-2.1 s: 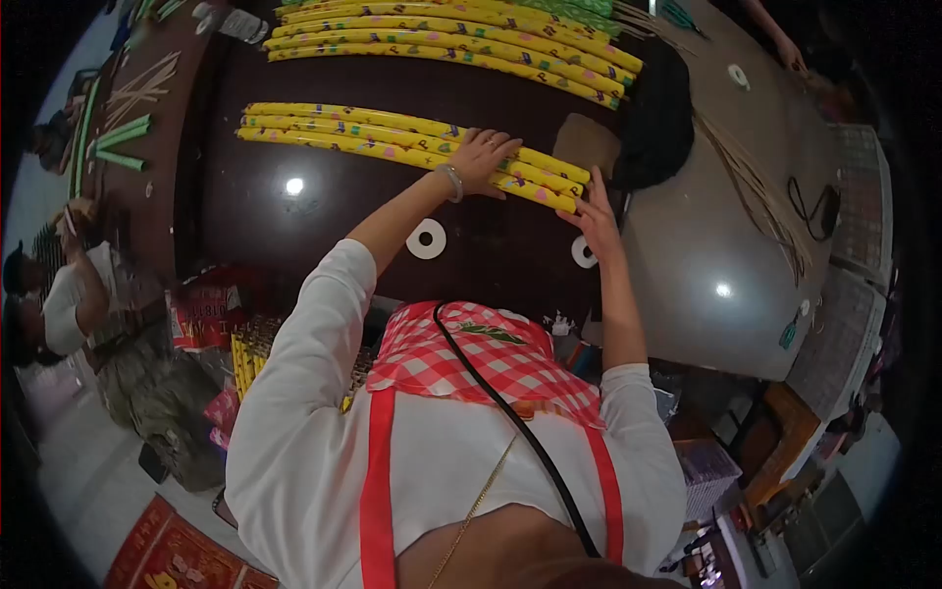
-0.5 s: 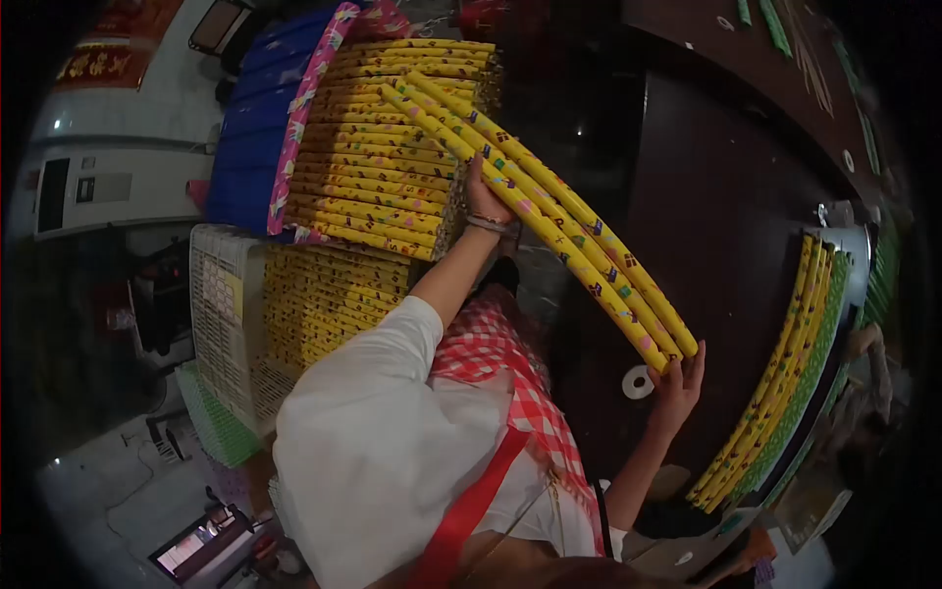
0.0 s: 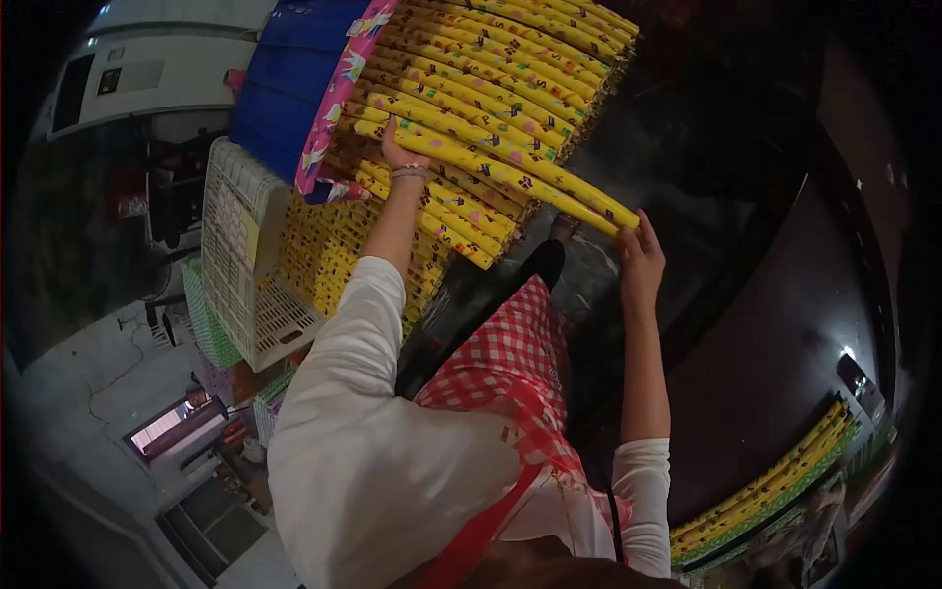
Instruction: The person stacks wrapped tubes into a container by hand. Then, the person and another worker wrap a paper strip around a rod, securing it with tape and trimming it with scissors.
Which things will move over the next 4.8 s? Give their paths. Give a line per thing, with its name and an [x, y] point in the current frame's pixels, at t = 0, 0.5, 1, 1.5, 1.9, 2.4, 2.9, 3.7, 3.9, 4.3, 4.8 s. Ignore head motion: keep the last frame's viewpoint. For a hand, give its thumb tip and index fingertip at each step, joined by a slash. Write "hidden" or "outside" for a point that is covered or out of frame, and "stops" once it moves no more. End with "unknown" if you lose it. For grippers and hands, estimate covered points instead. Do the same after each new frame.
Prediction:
bundle of yellow wrapped tubes: [497, 158] [441, 171] [446, 183] [443, 184] [462, 158] [466, 150] [454, 160] hidden hidden hidden hidden
bundle of yellow wrapped tubes: [732, 494] [732, 494] [732, 494] [732, 494] [732, 494] [732, 494] [732, 494] [732, 494] [732, 494] [723, 495] [716, 476]
left hand: [390, 119]/[399, 113] [384, 127]/[370, 143] [388, 127]/[363, 126] [379, 139]/[356, 151] [389, 112]/[362, 119] [435, 114]/[424, 86] [537, 233]/[558, 208] [703, 480]/[728, 491] [708, 506]/[732, 528] [716, 504]/[732, 520] [713, 492]/[724, 501]
right hand: [627, 228]/[638, 213] [517, 203]/[524, 197] [521, 229]/[536, 218] [500, 240]/[528, 218] [525, 202]/[542, 182] [525, 203]/[532, 186] [658, 349]/[655, 331] [604, 552]/[610, 546] [625, 551]/[623, 555] [638, 559]/[638, 563] [619, 543]/[618, 550]

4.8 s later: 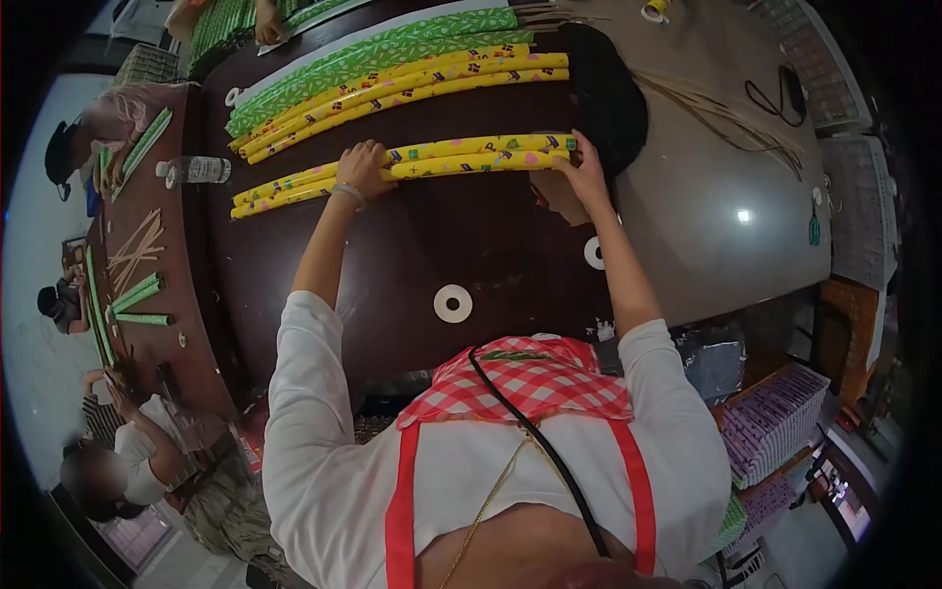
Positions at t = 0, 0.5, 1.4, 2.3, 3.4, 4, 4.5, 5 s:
bundle of yellow wrapped tubes: [400, 165] [409, 234] [408, 236] [404, 243] [400, 243] [399, 244] [399, 248] [397, 252]
yellow wrapped tube: [400, 152] [403, 209] [398, 205] [396, 204] [398, 206] stops
left hand: [393, 182]/[382, 154] [408, 261]/[388, 221] [392, 250]/[390, 223] [401, 226]/[388, 202] [418, 226]/[405, 201] stops
right hand: [554, 159]/[572, 130] [562, 238]/[577, 211] [564, 230]/[567, 213] [577, 209]/[578, 185] unknown

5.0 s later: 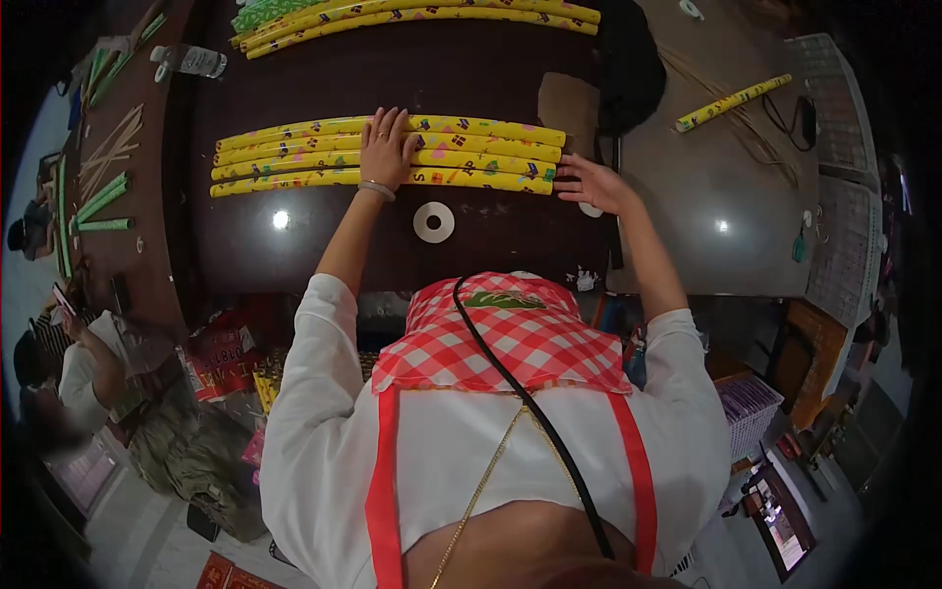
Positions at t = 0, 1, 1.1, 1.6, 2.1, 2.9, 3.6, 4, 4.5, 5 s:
bundle of yellow wrapped tubes: [386, 161] [355, 183] [345, 183] [289, 387] [343, 427] [355, 432] [345, 441] hidden hidden hidden
yellow wrapped tube: [387, 124] [299, 114] [299, 114] [299, 114] [299, 114] [299, 114] [299, 114] [371, 91] [389, 86] [413, 113]
left hand: [414, 138]/[404, 111] [287, 198]/[305, 150] [287, 196]/[298, 154] [285, 421]/[274, 401] [357, 484]/[360, 472] [341, 447]/[335, 456] [339, 376]/[322, 384] [349, 259]/[312, 255] [468, 109]/[445, 84] [465, 126]/[451, 98]
right hand: [573, 156]/[555, 161] [571, 189]/[551, 186] [574, 199]/[554, 195] [300, 269]/[310, 272] [309, 381]/[323, 384] [323, 385]/[330, 384] [385, 278]/[389, 272] [526, 155]/[527, 144] [552, 141]/[558, 112] [570, 125]/[573, 114]

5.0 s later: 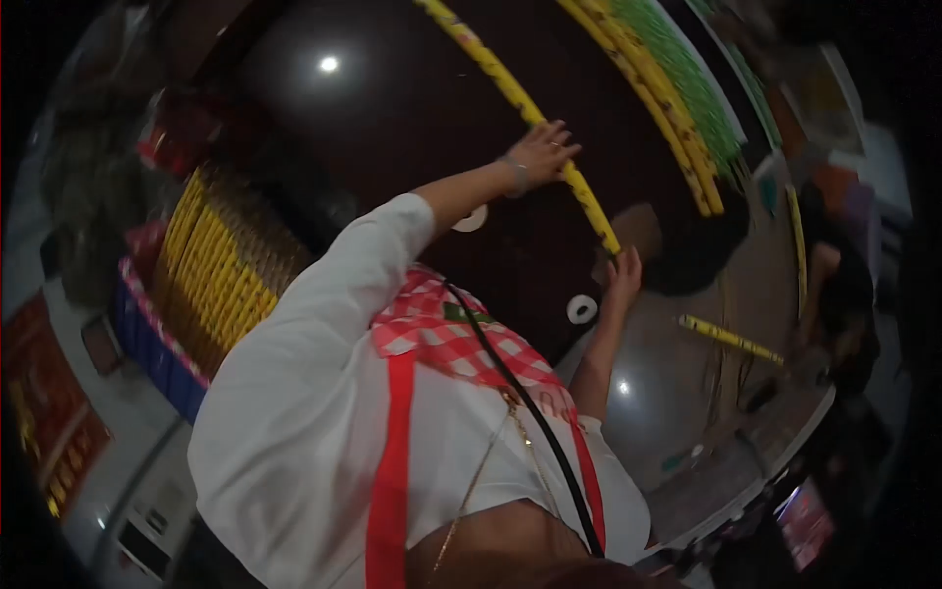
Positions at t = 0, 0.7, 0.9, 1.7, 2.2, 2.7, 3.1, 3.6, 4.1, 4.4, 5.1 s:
yellow wrapped tube: [530, 115] [522, 83] [513, 77] [474, 103] [457, 119] [457, 126] [460, 135] [467, 142] [480, 152] [456, 133] [433, 137]
yellow wrapped tube: [649, 91] [649, 91] [598, 42] [455, 103] [462, 110] [478, 119] [487, 128] [501, 138] [503, 143] [475, 124] [421, 129]
yellow wrapped tube: hidden hidden hidden [604, 28] [618, 53] [520, 100] [504, 122] [512, 127] [511, 130] [487, 110] [438, 109]
left hand: [563, 175]/[578, 148] [566, 158]/[575, 151] [548, 168]/[558, 165] [521, 202]/[547, 160] [517, 199]/[540, 163] [519, 199]/[552, 146] [514, 198]/[547, 144] [516, 206]/[557, 149] [518, 204]/[555, 150] [517, 201]/[552, 149] [407, 110]/[459, 94]
right hand: [625, 254]/[633, 247] [692, 168]/[701, 160] [682, 181]/[698, 174] [656, 172]/[680, 157] [671, 154]/[685, 146] [597, 192]/[604, 177] [677, 161]/[679, 160] [653, 257]/[660, 242] [571, 253]/[607, 210] [573, 250]/[594, 197] [563, 291]/[583, 224]

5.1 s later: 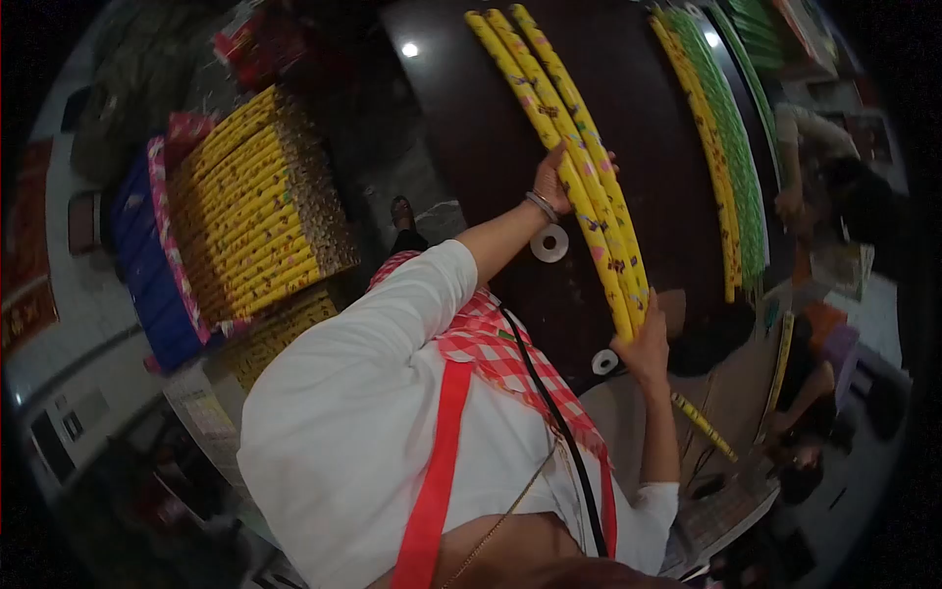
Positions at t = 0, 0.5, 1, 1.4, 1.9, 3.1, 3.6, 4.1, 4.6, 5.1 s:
yellow wrapped tube: [568, 169] [308, 164] [228, 206] [225, 204] [239, 202] [226, 205] hidden hidden hidden hidden
yellow wrapped tube: [584, 162] [316, 147] [224, 196] [222, 195] [237, 192] [223, 196] hidden hidden hidden hidden
yellow wrapped tube: [596, 152] [330, 128] [225, 187] [221, 187] [237, 183] [221, 187] hidden hidden hidden hidden
left hand: [562, 138]/[600, 145] [319, 150]/[349, 120] [211, 206]/[222, 217] [223, 199]/[206, 194] [229, 201]/[216, 192] [262, 167]/[253, 161] [227, 209]/[213, 214] [207, 220]/[201, 219] [315, 183]/[314, 174] [539, 280]/[557, 280]
right hand: [620, 339]/[654, 290] [519, 247]/[508, 171] [307, 163]/[275, 146] [287, 181]/[256, 164] [299, 133]/[315, 138] [403, 167]/[410, 175] [381, 166]/[387, 169] [393, 171]/[398, 175] [476, 209]/[474, 207] [642, 369]/[644, 364]

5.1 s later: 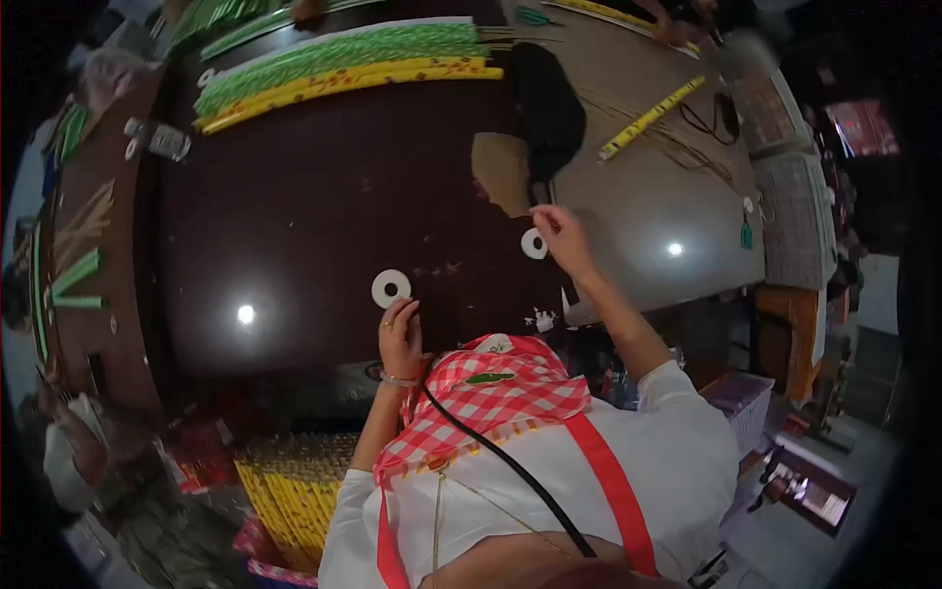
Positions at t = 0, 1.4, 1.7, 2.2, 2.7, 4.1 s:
yellow wrapped tube: [626, 19] [700, 162] [590, 158] [529, 211] [434, 234] [274, 255]
left hand: [414, 319]/[415, 304] [637, 263]/[637, 250] [574, 207]/[575, 195] [425, 169]/[432, 160] [348, 205]/[350, 202] [318, 232]/[322, 229]
right hand: [537, 217]/[534, 211] [636, 338]/[613, 318] [620, 379]/[595, 360] [609, 368]/[584, 352] [546, 297]/[530, 302] [498, 267]/[481, 249]

